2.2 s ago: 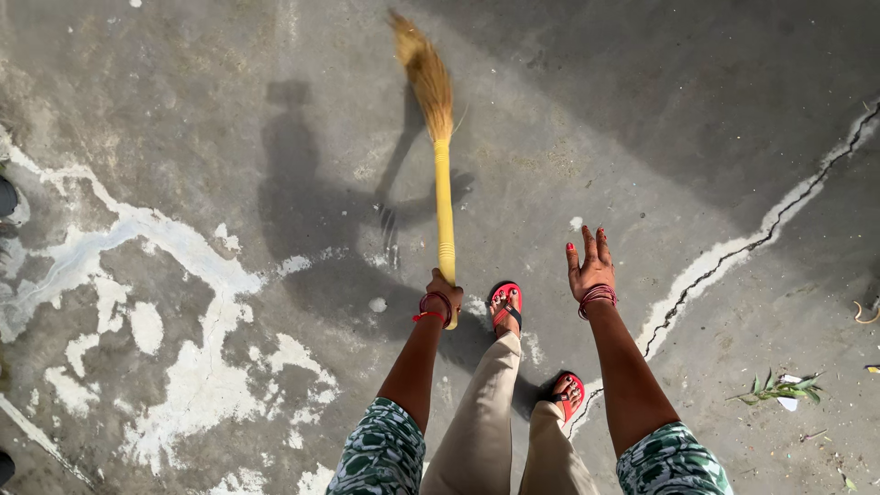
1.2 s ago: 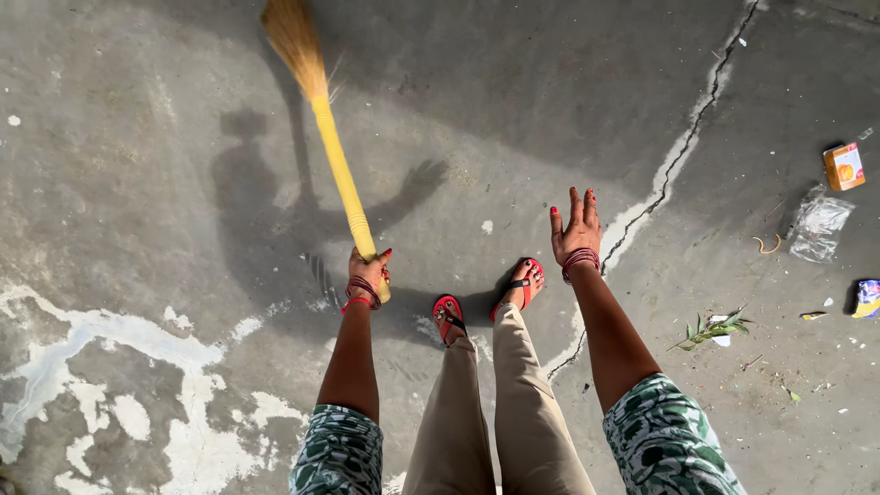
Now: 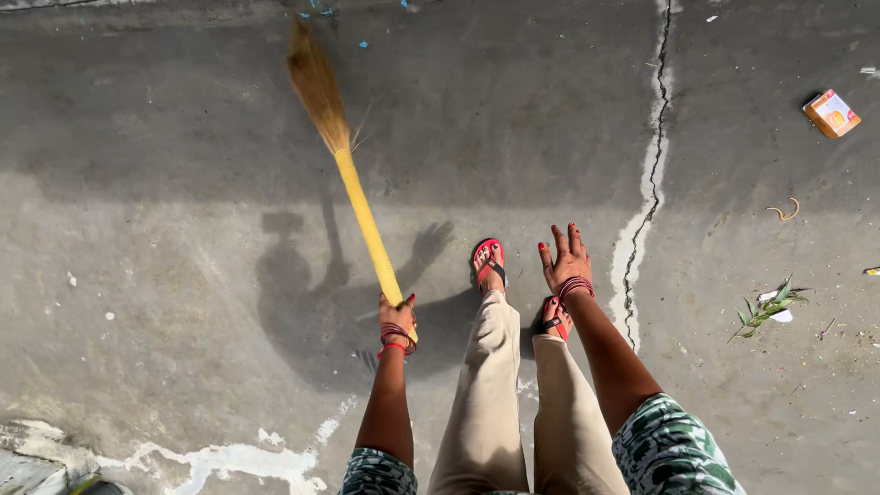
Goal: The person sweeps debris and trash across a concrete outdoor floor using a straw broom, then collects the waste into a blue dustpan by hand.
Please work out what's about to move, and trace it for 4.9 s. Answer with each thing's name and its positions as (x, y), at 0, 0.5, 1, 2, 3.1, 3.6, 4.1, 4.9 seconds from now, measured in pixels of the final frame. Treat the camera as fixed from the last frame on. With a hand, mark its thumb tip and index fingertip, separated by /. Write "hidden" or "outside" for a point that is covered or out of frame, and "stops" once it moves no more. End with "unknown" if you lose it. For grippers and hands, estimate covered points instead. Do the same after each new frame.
straw broom with yellow handle: (348, 170) (596, 153) (762, 169) outside outside outside outside outside
left hand: (413, 293)/(398, 290) (547, 302)/(534, 277) (531, 222)/(522, 220) (623, 158)/(605, 165) (604, 35)/(585, 42) outside (623, 12)/(604, 19) outside
right hand: (542, 247)/(557, 227) (577, 235)/(598, 241) (644, 214)/(650, 226) (851, 194)/outside (694, 91)/(726, 77) outside outside outside

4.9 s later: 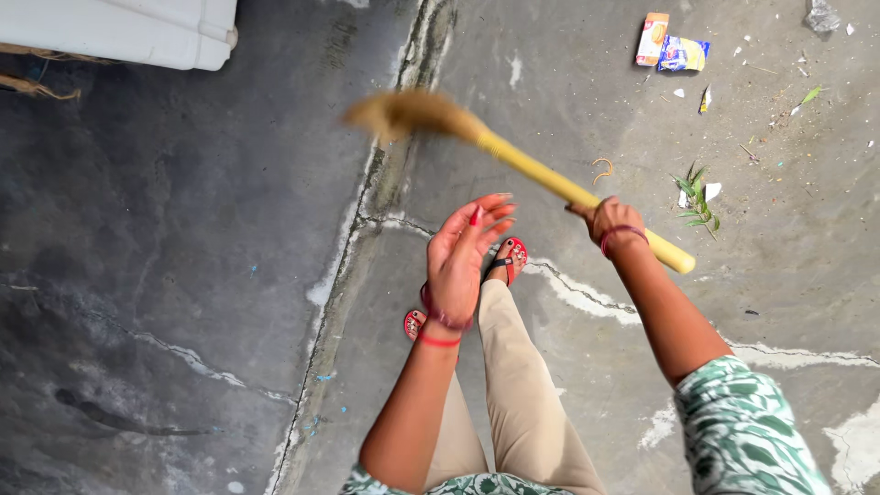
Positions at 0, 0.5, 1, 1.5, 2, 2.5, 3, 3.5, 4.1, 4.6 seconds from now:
straw broom with yellow handle: (509, 154) (520, 207) (740, 52) (619, 0) outside outside (652, 173) (560, 157) outside (542, 219)
left hand: (470, 222)/(491, 212) (511, 222)/(520, 233) (538, 228)/(526, 294) outside outside outside (508, 56)/(507, 84) (460, 6)/(455, 31) outside outside
right hand: (593, 221)/(567, 204) (642, 271)/(604, 257) (729, 204)/(727, 175) (626, 119)/(618, 94) outside (562, 1)/outside (479, 218)/(487, 233) (454, 114)/(448, 121) outside (440, 163)/(435, 171)

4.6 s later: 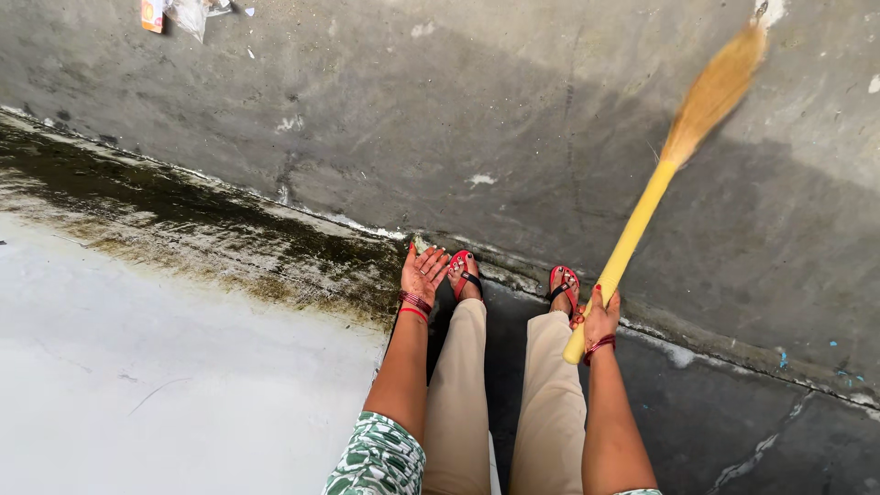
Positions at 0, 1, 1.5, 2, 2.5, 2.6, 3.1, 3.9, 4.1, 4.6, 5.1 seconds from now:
straw broom with yellow handle: (659, 183) (573, 123) (444, 225) (684, 163) (604, 91) (522, 56) outside outside outside outside outside
left hand: (411, 244)/(435, 246) (545, 264)/(547, 256) (451, 324)/(451, 313) (624, 301)/(612, 298) (565, 200)/(570, 210) (513, 173)/(528, 174) (437, 68)/(487, 70) (439, 94)/(466, 103) (432, 61)/(453, 82) outside outside/(532, 18)
right hand: (594, 284)/(597, 284) (529, 279)/(553, 252) (445, 332)/(457, 309) (607, 297)/(632, 276) (549, 206)/(567, 197) (506, 182)/(524, 164) (483, 92)/(483, 53) (565, 112)/(577, 111) (501, 57)/(507, 26) (734, 35)/(766, 12) (681, 27)/(695, 24)

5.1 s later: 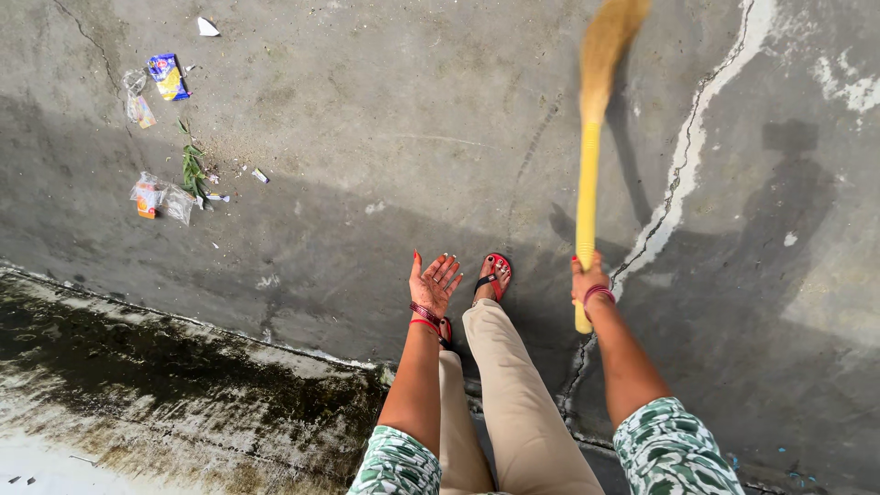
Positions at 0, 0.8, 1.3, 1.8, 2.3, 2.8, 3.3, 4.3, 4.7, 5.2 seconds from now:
straw broom with yellow handle: (590, 143) (477, 143) (712, 171) (734, 165) (716, 169) (717, 164) (743, 177) (666, 8) (337, 40) outside
left hand: (414, 255)/(445, 256) (488, 219)/(498, 237) (574, 264)/(570, 278) (590, 256)/(589, 266) (589, 261)/(587, 272) (588, 262)/(586, 271) (549, 240)/(555, 250) (463, 131)/(483, 142) (408, 140)/(434, 149) (378, 107)/(407, 110)
right hand: (573, 259)/(587, 251) (530, 287)/(541, 256) (653, 285)/(667, 274) (665, 283)/(676, 272) (653, 283)/(662, 273) (666, 287)/(681, 273) (656, 241)/(659, 246) (610, 100)/(592, 128) (441, 134)/(463, 133) outside/(517, 0)

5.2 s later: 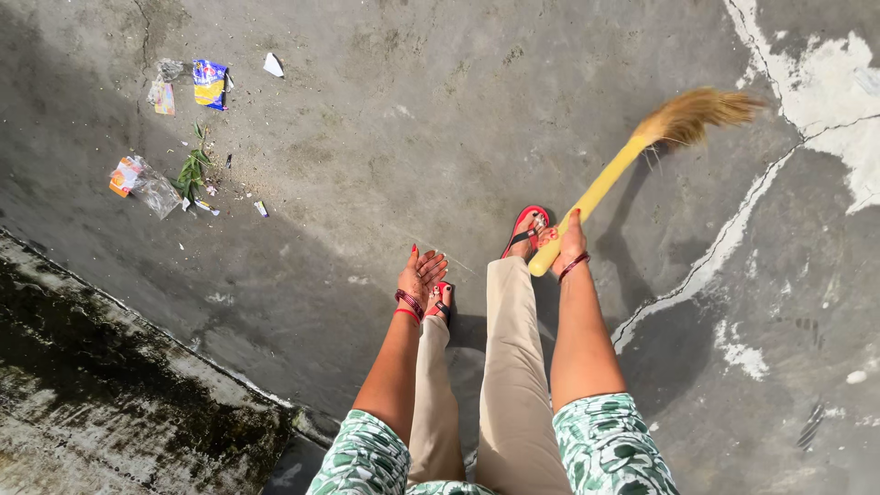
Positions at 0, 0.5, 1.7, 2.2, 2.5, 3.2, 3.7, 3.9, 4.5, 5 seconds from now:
straw broom with yellow handle: (626, 157) (418, 49) outside outside outside outside outside outside outside outside
left hand: (413, 248)/(434, 253) (463, 164)/(490, 167) (443, 5)/(468, 8) outside outside outside outside outside outside outside
right hand: (576, 210)/(555, 229) (507, 176)/(524, 173) outside outside outside outside outside outside outside outside

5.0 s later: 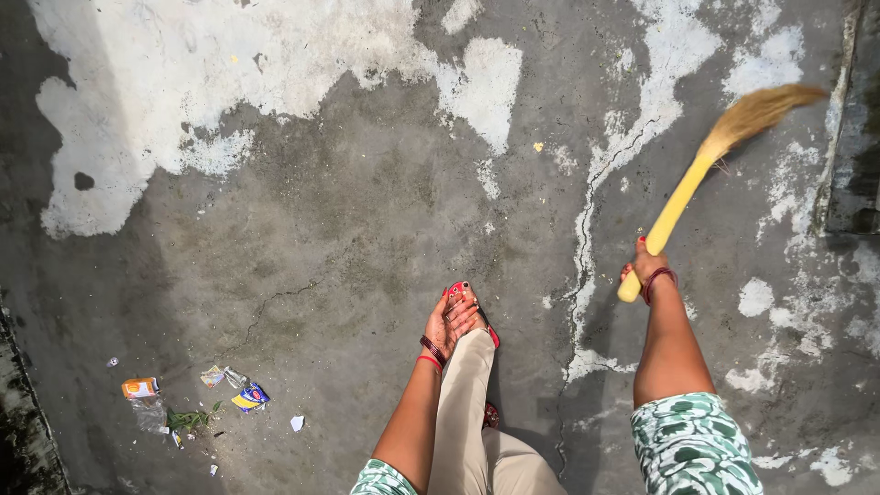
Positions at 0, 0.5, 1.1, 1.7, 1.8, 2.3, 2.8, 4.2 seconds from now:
straw broom with yellow handle: (696, 173) (362, 202) (652, 39) (264, 234) (282, 214) (586, 239) (269, 283) (173, 126)
left hand: (444, 292)/(462, 294) (412, 283)/(432, 281) (445, 271)/(466, 262) (413, 282)/(435, 262) (411, 284)/(432, 264) (426, 378)/(447, 359) (380, 395)/(399, 372) (299, 231)/(322, 214)
right hand: (641, 242)/(640, 256) (464, 295)/(474, 275) (622, 98)/(620, 123) (389, 250)/(391, 229) (419, 256)/(421, 233) (554, 268)/(543, 294) (379, 330)/(394, 322) (310, 161)/(309, 131)

